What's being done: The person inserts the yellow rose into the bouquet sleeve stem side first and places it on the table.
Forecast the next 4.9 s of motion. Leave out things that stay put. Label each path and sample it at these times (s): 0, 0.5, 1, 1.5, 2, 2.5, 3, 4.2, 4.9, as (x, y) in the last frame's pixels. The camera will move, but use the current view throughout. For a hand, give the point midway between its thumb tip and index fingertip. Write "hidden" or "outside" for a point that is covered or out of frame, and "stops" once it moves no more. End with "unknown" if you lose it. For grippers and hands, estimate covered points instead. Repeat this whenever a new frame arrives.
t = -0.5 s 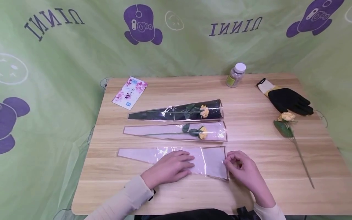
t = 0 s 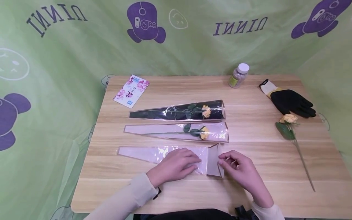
yellow rose with green stem: (293, 136) (293, 136) (293, 136) (293, 136) (292, 136) (291, 125) (271, 139) (248, 146) (239, 145)
pale pink clear bouquet sleeve: (173, 158) (169, 156) (169, 155) (166, 155) (166, 155) (167, 154) (167, 154) (168, 153) (169, 151)
left hand: (200, 165) (214, 154) (211, 157) (211, 159) (211, 159) (212, 155) (211, 154) (215, 152) (216, 151)

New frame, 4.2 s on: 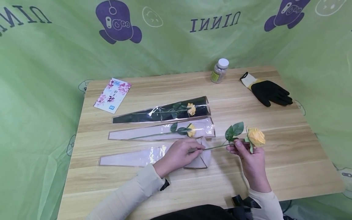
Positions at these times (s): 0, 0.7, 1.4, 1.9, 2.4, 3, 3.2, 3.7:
yellow rose with green stem: (234, 144) (225, 144) (213, 144) (212, 144) (208, 148) (204, 149) (196, 150) (166, 150)
right hand: (238, 141) (230, 143) (219, 146) (230, 145) (224, 151) (218, 151) (215, 151) (212, 153)

